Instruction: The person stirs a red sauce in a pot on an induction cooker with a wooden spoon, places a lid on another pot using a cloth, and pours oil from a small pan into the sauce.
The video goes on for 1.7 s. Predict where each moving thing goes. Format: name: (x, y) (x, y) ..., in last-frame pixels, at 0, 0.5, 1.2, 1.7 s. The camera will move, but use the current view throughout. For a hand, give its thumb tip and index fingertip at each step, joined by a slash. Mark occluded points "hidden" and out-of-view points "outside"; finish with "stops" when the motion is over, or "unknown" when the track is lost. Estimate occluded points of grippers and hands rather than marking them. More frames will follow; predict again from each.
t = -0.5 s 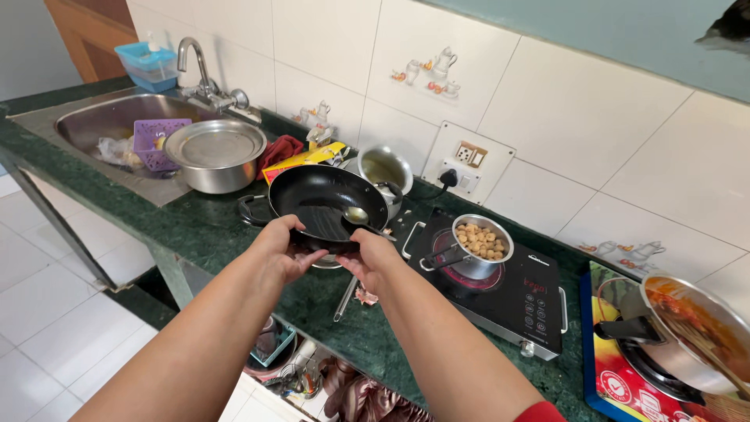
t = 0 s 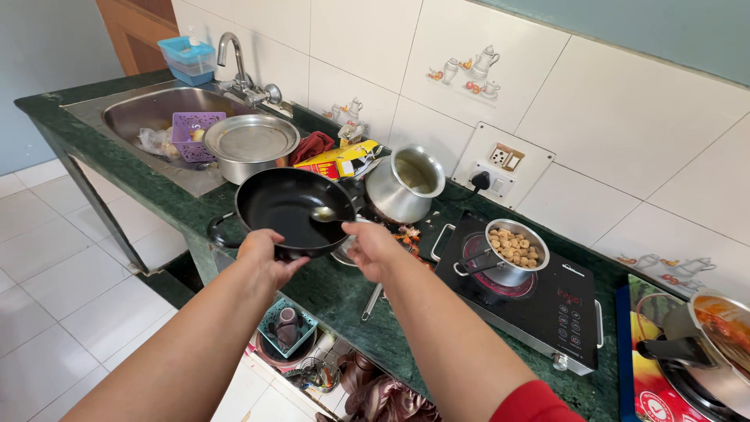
black two-handled pan with a spoon: (295, 211) (285, 225) (295, 218) (295, 218)
left hand: (277, 236)/(280, 244) (274, 249)/(280, 263) (351, 198)/(350, 213) (618, 245)/(595, 234)
right hand: (343, 225)/(349, 232) (384, 199)/(414, 208) (468, 175)/(491, 171) (719, 301)/(730, 287)

